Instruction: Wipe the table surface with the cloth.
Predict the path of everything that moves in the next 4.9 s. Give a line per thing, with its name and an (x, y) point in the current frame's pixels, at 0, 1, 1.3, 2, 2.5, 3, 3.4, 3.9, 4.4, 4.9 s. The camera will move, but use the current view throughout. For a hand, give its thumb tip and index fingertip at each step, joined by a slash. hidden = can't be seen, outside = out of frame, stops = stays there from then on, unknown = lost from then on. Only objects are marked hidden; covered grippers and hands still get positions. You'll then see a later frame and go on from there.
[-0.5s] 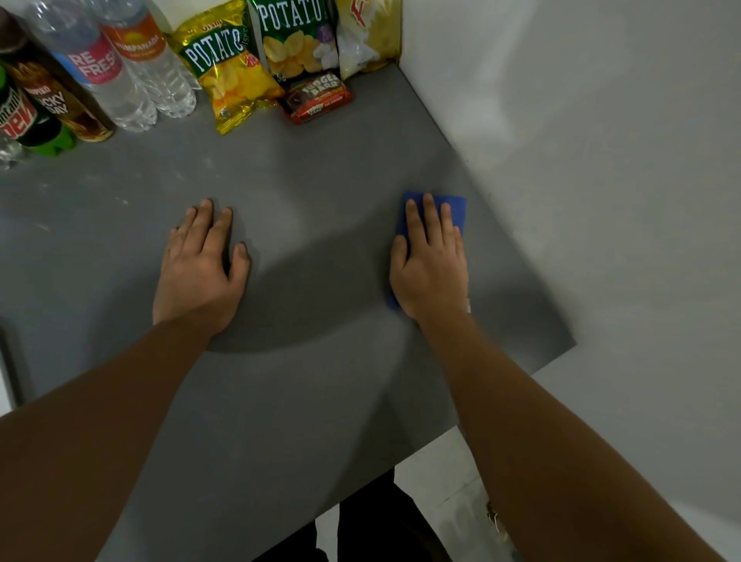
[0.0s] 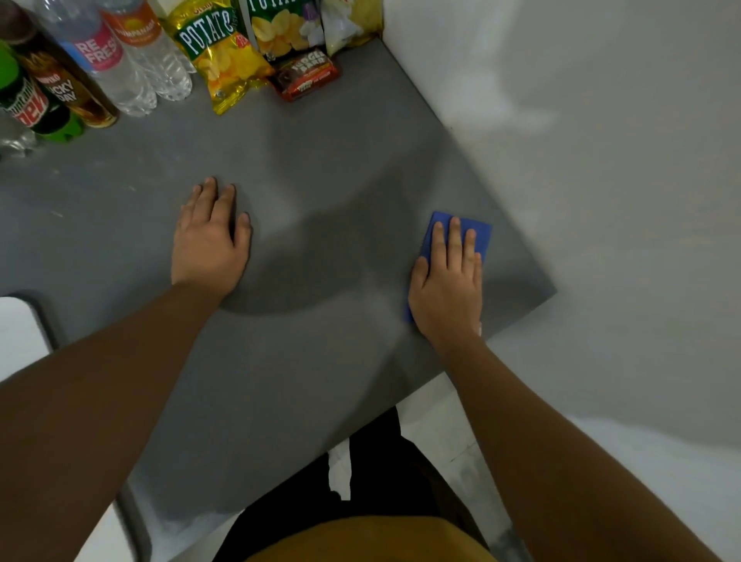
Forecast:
blue folded cloth: (449, 269) (384, 335) (319, 349) (362, 359) (303, 337) (311, 386) (253, 383) (299, 354) (236, 414) (261, 384)
left hand: (239, 214)/(224, 186) (230, 270)/(216, 291) (216, 279)/(199, 306) (187, 309)/(176, 335) (183, 323)/(167, 352) (180, 315)/(175, 336) (178, 307)/(178, 326) (161, 313)/(150, 343) (145, 315)/(144, 337) (110, 330)/(109, 356)
right hand: (426, 260)/(449, 226) (351, 337)/(362, 291) (282, 352)/(285, 306) (331, 357)/(343, 314) (266, 339)/(275, 293) (275, 390)/(287, 341) (209, 388)/(214, 339) (263, 353)/(277, 309) (198, 435)/(193, 383) (229, 389)/(235, 342)

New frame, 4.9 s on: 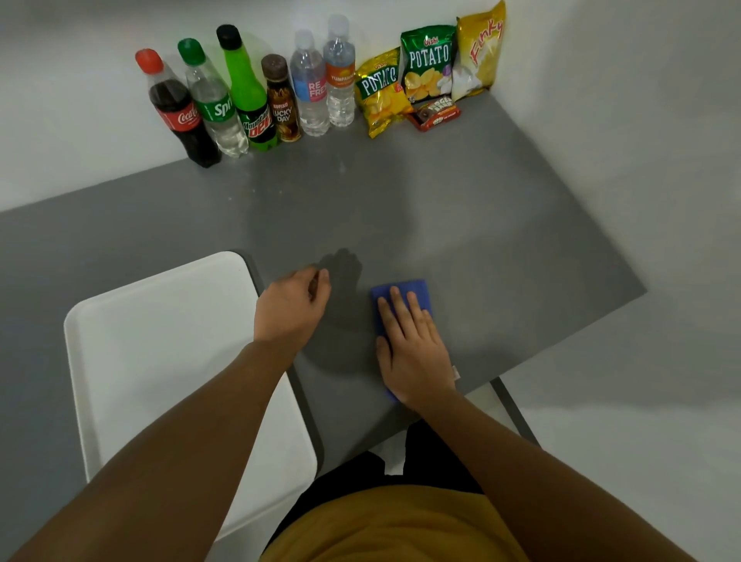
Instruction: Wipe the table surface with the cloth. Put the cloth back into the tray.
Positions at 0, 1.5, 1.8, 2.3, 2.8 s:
blue folded cloth: (409, 336) (377, 341) (384, 338) (411, 351) (337, 422)
left hand: (323, 272)/(316, 293) (315, 299)/(312, 313) (368, 305)/(366, 297) (392, 359)/(384, 355) (302, 431)/(293, 428)
right hand: (383, 338)/(388, 301) (387, 297)/(390, 283) (405, 299)/(404, 288) (450, 307)/(450, 306) (381, 380)/(385, 369)

